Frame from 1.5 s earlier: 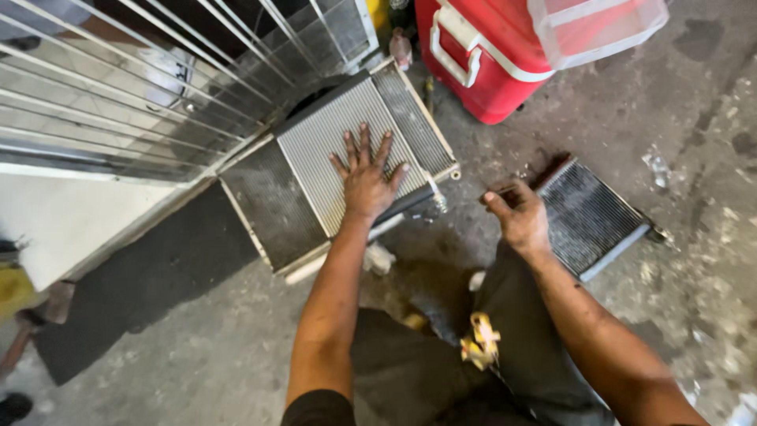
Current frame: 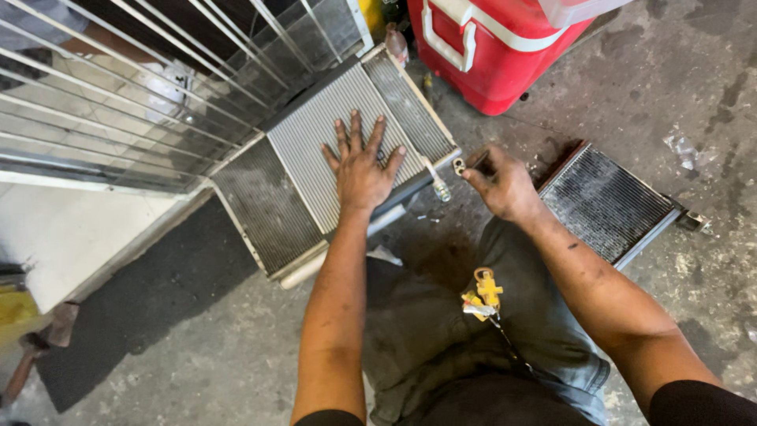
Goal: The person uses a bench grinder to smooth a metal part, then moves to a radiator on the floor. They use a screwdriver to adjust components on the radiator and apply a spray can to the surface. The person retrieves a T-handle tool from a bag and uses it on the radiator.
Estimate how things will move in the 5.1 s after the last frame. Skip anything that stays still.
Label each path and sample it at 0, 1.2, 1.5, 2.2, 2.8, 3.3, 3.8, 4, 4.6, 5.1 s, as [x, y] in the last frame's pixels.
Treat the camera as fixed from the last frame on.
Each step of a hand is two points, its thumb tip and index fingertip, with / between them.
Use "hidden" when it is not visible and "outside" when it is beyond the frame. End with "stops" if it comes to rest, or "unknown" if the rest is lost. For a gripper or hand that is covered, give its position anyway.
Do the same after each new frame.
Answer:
thin metal hand tool: hidden hidden hidden [482, 183] [473, 183] [470, 185] [465, 204] [463, 211] [469, 202] [453, 209]
right hand: [466, 176]/[474, 167] [471, 208]/[483, 207] [463, 218]/[468, 210] [491, 188]/[487, 179] [487, 187]/[485, 179] [485, 182]/[484, 177] [481, 207]/[483, 201] [473, 219]/[475, 212] [481, 204]/[478, 198] [455, 225]/[449, 221]

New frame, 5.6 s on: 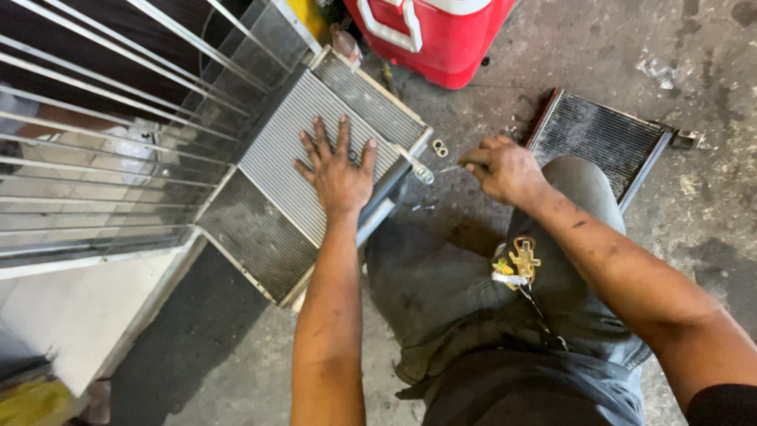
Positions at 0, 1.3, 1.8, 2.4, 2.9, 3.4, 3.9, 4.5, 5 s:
thin metal hand tool: [453, 168] hidden [445, 167] [445, 186] [441, 190] [434, 188] [450, 169] stops
right hand: [469, 169]/[463, 161] [471, 189]/[460, 176] [479, 170]/[449, 159] [455, 198]/[451, 186] [445, 201]/[446, 199] [436, 197]/[431, 195] [460, 173]/[454, 165] [459, 174]/[454, 167] [461, 182]/[456, 173]

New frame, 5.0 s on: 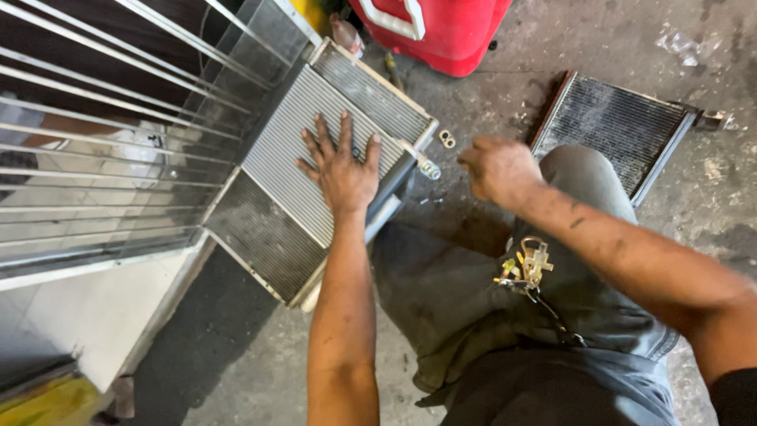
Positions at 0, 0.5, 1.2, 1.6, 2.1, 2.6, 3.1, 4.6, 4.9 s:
right hand: [470, 173]/[465, 164] [471, 169]/[462, 158] [470, 162]/[464, 155] [469, 162]/[462, 156] [467, 177]/[463, 172] [464, 177]/[460, 174] [464, 182]/[459, 173] [478, 140]/[464, 151] [474, 137]/[467, 145]

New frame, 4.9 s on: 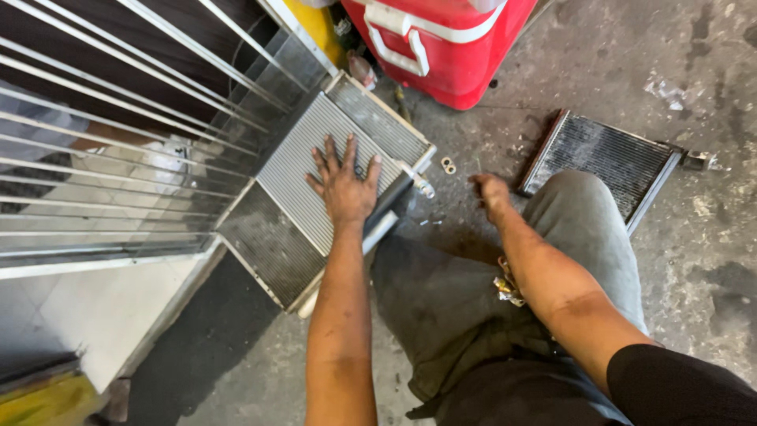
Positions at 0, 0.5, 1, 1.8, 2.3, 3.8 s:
left hand: [379, 159]/[351, 134] [361, 158]/[349, 144] [361, 158]/[349, 149] [437, 189]/[433, 184] [426, 177]/[389, 149] [408, 185]/[380, 153]
right hand: [474, 167]/[468, 174] [457, 193]/[462, 192] [457, 194]/[459, 188] [448, 187]/[444, 183] [433, 176]/[434, 178] [427, 176]/[424, 172]

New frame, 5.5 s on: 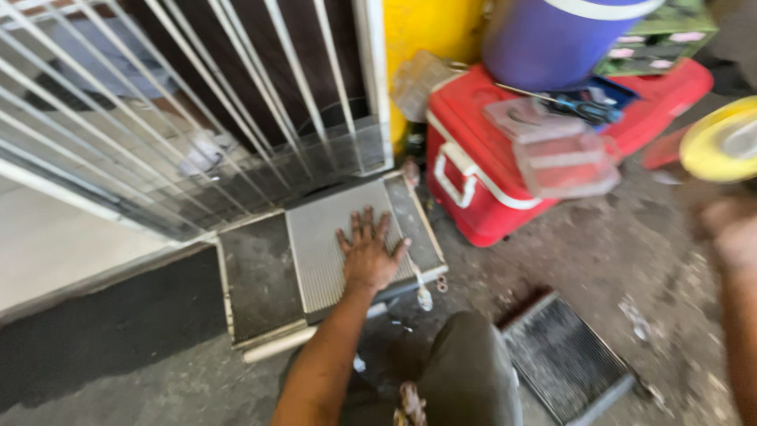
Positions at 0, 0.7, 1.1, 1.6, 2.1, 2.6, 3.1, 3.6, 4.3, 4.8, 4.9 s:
green oil can with gold top and white spout: [724, 144] [675, 346] [662, 363] [593, 197] [598, 150] [741, 189] outside outside outside outside outside
left hand: [408, 240]/[384, 211] [430, 254]/[408, 202] [638, 365]/[671, 329] [579, 236]/[657, 261] [576, 198]/[664, 196] [688, 245]/outside [705, 250]/outside [756, 272]/outside [751, 282]/outside outside outside
right hand: [673, 207]/outside [606, 387]/outside [576, 416]/outside [573, 393]/[646, 389] [582, 375]/[654, 372] [593, 348]/[667, 308] [603, 352]/[672, 313] [602, 347]/[679, 309] [598, 345]/[669, 318] [589, 317]/[627, 306] [575, 315]/[609, 305]

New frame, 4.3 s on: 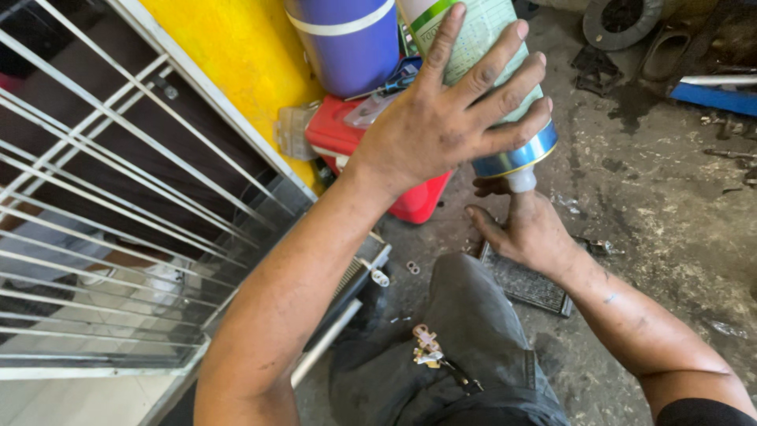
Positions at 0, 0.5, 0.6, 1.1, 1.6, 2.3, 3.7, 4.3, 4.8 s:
green oil can with gold top and white spout: [487, 77] [574, 76] [582, 78] [600, 79] [490, 225] [435, 242] [397, 234] [249, 292] [259, 336]
left hand: [485, 115]/[526, 103] [539, 118]/[589, 127] [534, 125]/[602, 133] [555, 124]/[601, 129] [497, 249]/[475, 202] [454, 261]/[422, 212] [418, 254]/[392, 209] [293, 296]/[232, 284] [294, 334]/[238, 330]
right hand: [473, 214]/[492, 167] [468, 203]/[483, 180] [465, 209]/[478, 187] [467, 210]/[481, 187] [611, 268]/[613, 227] [532, 352]/[521, 322] [466, 264]/[429, 224] [432, 266]/[408, 243] [410, 277]/[383, 261]

